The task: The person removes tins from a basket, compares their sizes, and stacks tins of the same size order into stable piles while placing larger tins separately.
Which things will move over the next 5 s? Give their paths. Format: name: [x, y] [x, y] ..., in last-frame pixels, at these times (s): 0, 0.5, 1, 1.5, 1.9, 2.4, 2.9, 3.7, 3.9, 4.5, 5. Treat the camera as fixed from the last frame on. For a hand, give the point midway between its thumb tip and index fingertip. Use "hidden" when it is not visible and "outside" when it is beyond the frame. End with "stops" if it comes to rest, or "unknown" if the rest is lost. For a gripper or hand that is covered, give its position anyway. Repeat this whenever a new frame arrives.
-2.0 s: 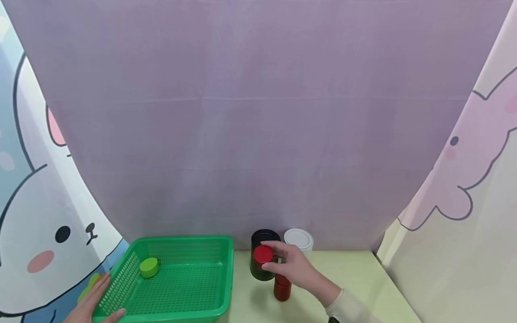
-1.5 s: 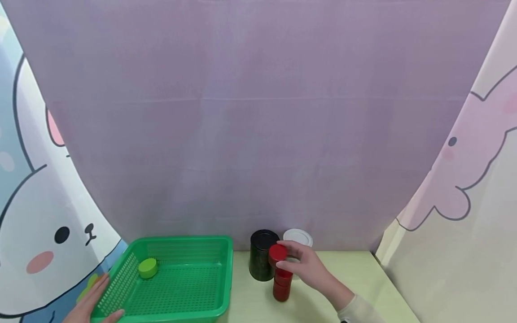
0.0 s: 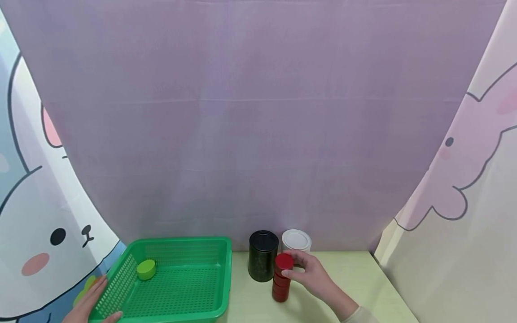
right hand: [281, 262] [281, 263] [281, 264] [281, 262] [282, 262] [283, 253] [263, 255] [208, 260] [196, 259] [169, 256] [159, 256]

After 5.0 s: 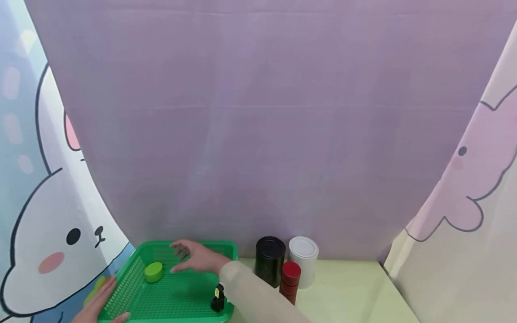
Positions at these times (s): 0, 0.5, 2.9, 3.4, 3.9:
small lime green tin: [153, 272] [153, 272] [156, 280] [157, 271] [168, 267]
right hand: [167, 259] [160, 265] [155, 281] [155, 271] [163, 268]

